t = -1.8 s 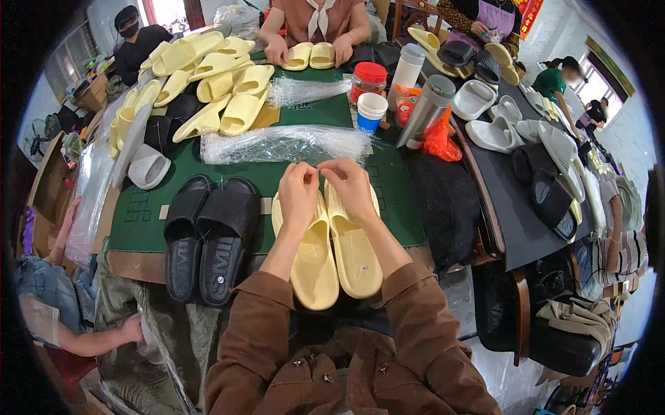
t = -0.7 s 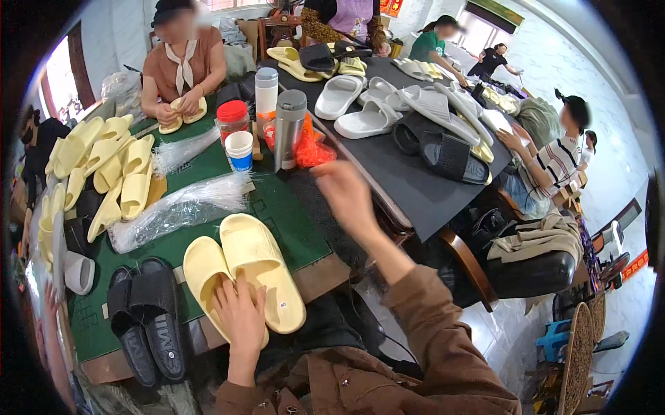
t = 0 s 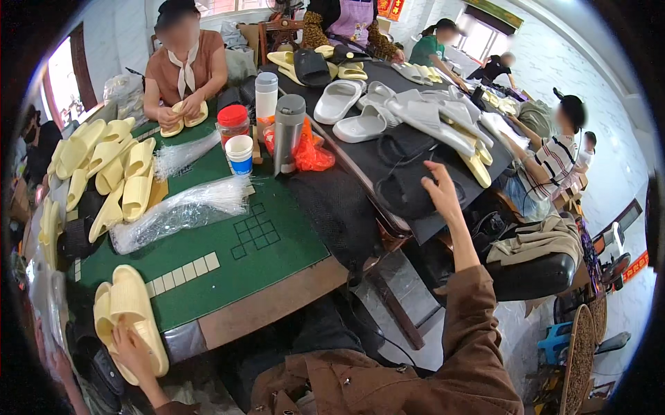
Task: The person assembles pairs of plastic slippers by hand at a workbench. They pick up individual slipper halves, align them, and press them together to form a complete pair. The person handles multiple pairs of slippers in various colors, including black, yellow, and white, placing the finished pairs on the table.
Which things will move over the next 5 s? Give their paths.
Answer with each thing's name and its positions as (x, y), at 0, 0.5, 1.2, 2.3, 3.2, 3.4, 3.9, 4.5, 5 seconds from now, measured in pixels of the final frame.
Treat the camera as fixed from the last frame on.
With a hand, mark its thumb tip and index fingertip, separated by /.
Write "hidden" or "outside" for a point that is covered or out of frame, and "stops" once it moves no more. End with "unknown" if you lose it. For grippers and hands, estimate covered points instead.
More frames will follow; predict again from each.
pair of yellow slippers: (130, 322) (119, 319) (112, 321) stops
pair of black slippers: (416, 174) (403, 182) (319, 212) (231, 286) stops
thin clear plastic tie: hidden hidden hidden hidden hidden (263, 171) (264, 201) (285, 200) (270, 235)
left hand: (130, 332)/(122, 317) (116, 327)/(109, 315) (125, 327)/(116, 316) (207, 300)/(196, 268) (234, 216)/(219, 197) (235, 218)/(218, 200) (230, 214)/(216, 193) (218, 211)/(200, 192) (209, 207)/(196, 195)
right hand: (424, 179)/(426, 163) (427, 182)/(422, 164) (354, 205)/(344, 184) (248, 246)/(248, 229) (257, 180)/(260, 168) (283, 166)/(281, 155) (284, 166)/(285, 158) (320, 158)/(318, 156) (420, 142)/(416, 131)

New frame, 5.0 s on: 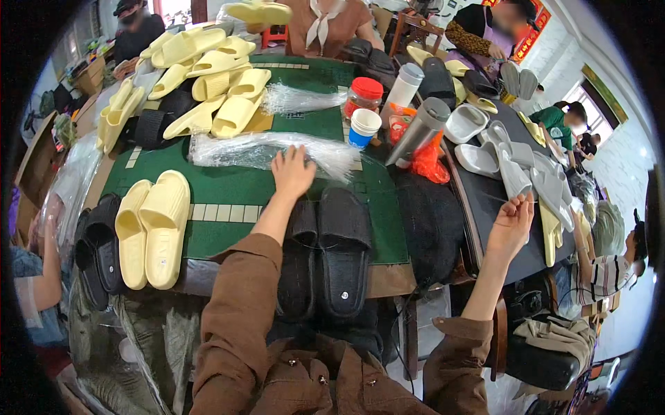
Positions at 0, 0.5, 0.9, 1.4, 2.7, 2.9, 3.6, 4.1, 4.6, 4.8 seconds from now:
thin clear plastic tie: (366, 223) (334, 259) (306, 290) (340, 304) (311, 180) (314, 182) (323, 192) (313, 199) stops
left hand: (308, 161)/(299, 144) (332, 219)/(339, 202) (287, 230)/(303, 225) (317, 293)/(334, 295) (328, 270)/(299, 232) (331, 259)/(309, 241) (328, 243)/(309, 241) (331, 243)/(311, 239) (328, 239)/(304, 200) (331, 241)/(305, 204)
right hand: (530, 203)/(529, 191) (409, 293)/(395, 299) (349, 337)/(345, 344) (354, 247)/(337, 239) (330, 245)/(333, 239) (326, 236)/(329, 242) (357, 203)/(352, 206) (313, 185)/(315, 189) (321, 186)/(313, 178) (320, 188)/(313, 184)

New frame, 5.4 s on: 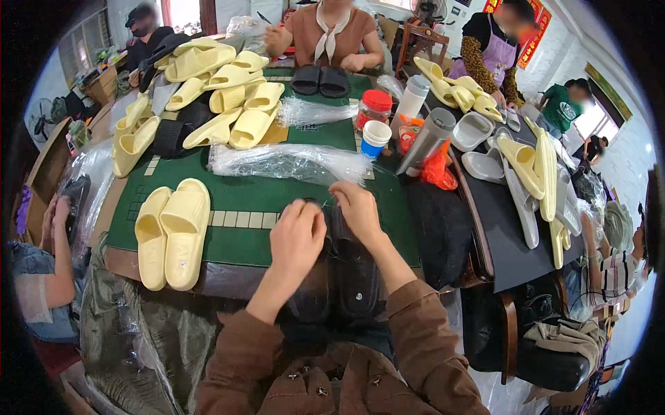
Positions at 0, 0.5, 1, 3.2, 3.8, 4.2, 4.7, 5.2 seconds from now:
pair of black slippers: (332, 259) (332, 259) (332, 259) (332, 259) (332, 259) (332, 259) (331, 252) (228, 230)
pair of yellow ribbed slippers: (531, 168) (531, 168) (531, 168) (531, 168) (531, 168) (531, 168) (505, 197) (504, 200)
pair of light grey slippers: (523, 203) (523, 203) (523, 203) (522, 200) (519, 241) (514, 214) stops
thin clear plastic tie: (326, 205) (334, 197) (334, 196) (209, 223) stops
thin clear plastic tie: hidden hidden hidden (462, 219) (459, 238) (458, 248) (455, 262) hidden
left hand: (320, 218)/(315, 216) (330, 193)/(329, 193) (330, 196)/(329, 194) (313, 193)/(319, 189) (317, 187)/(327, 182) (320, 230)/(330, 225) (340, 278)/(345, 251) (225, 243)/(225, 223)
right hand: (339, 192)/(335, 188) (341, 193)/(339, 187) (339, 196)/(336, 187) (517, 198)/(523, 199) (512, 237)/(523, 225) (523, 217)/(546, 204) (535, 208)/(529, 224) (542, 224)/(539, 236)

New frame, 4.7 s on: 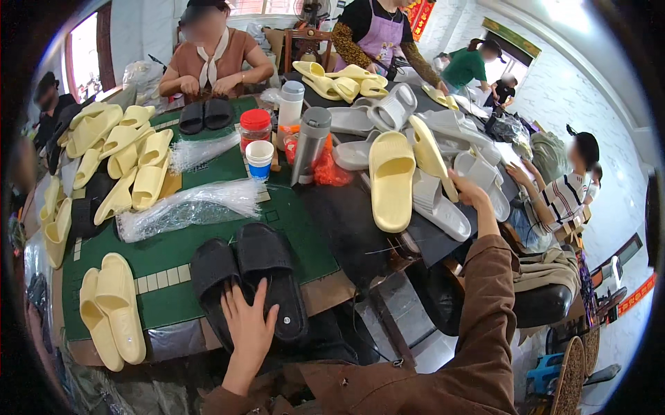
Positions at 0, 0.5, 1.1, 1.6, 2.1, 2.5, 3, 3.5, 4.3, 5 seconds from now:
pair of black slippers: (248, 285) (155, 294) (135, 296) (83, 307) stops
pair of yellow ribbed slippers: (412, 170) (412, 173) (418, 166) (225, 257) (253, 273) (255, 275) (238, 284) (236, 283) (211, 282) (131, 292)
pair of light grey slippers: (439, 202) (439, 202) (439, 202) (439, 202) (439, 202) (439, 202) (439, 202) (439, 202) (439, 202) (423, 161)
thin clear plastic tie: (382, 249) hidden hidden hidden (311, 360) (333, 351) hidden hidden hidden (427, 215)
left hand: (265, 307)/(258, 281) (156, 307)/(149, 288) (142, 320)/(133, 300) (241, 320)/(176, 290) (193, 277)/(165, 260) (224, 293)/(198, 263) (206, 291)/(190, 261) (202, 293)/(185, 263) (215, 300)/(205, 279) (131, 309)/(123, 293)
right hand: (447, 170)/(447, 186) (459, 182)/(461, 194) (482, 175)/(503, 167) (359, 297)/(378, 247) (306, 305)/(285, 308) (335, 306)/(330, 308) (286, 265)/(291, 247) (307, 261)/(295, 253) (444, 193)/(451, 182) (429, 156)/(426, 149)

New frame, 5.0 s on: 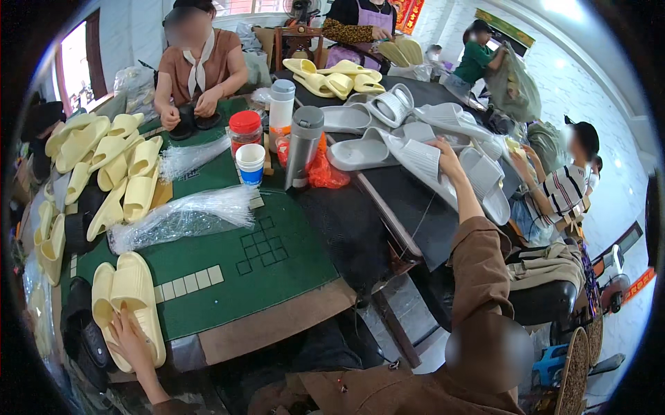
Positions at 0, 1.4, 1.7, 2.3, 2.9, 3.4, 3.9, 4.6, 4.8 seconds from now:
pair of light grey slippers: (418, 158) (335, 270) (234, 290) (226, 301) (217, 300) stops
pair of light grey slippers: (484, 176) (484, 176) (484, 176) (484, 176) (484, 176) (487, 185) (499, 172) (414, 182) (398, 185)
left hand: (128, 326)/(119, 311) (163, 327)/(161, 308) (187, 333)/(177, 310) (202, 335)/(193, 300) (211, 332)/(200, 304) (226, 328)/(214, 301) stops
right hand: (423, 151)/(420, 145) (381, 243)/(379, 225) (262, 288)/(256, 253) (269, 287)/(273, 262) (455, 212)/(452, 206) (489, 182)/(489, 186) (521, 154)/(517, 163) (421, 165)/(421, 169) (404, 156)/(407, 165)

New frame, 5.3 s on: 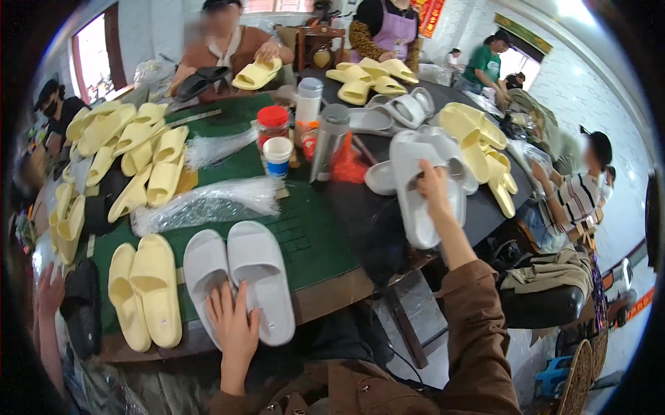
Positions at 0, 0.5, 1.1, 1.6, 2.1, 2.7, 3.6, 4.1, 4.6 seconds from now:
pair of light grey slippers: (239, 283) (227, 293) (203, 286) (177, 297) (188, 285) (173, 299) (83, 288) (83, 301) (83, 301)
pair of light grey slippers: (426, 187) (433, 175) (440, 178) (440, 178) (440, 178) (439, 172) (444, 179) (313, 250) (262, 276)
left hand: (255, 311)/(242, 285) (262, 307)/(247, 281) (223, 301)/(212, 277) (196, 309)/(187, 285) (190, 308)/(184, 282) (185, 304)/(180, 286) (83, 310)/(74, 297) (177, 304)/(174, 285) (241, 296)/(224, 265)
right hand: (424, 160)/(422, 168) (431, 150)/(436, 161) (470, 193)/(463, 182) (476, 204)/(466, 193) (456, 185)/(455, 178) (447, 171)/(458, 167) (443, 167)/(452, 171) (328, 233)/(342, 228) (307, 252)/(302, 245)

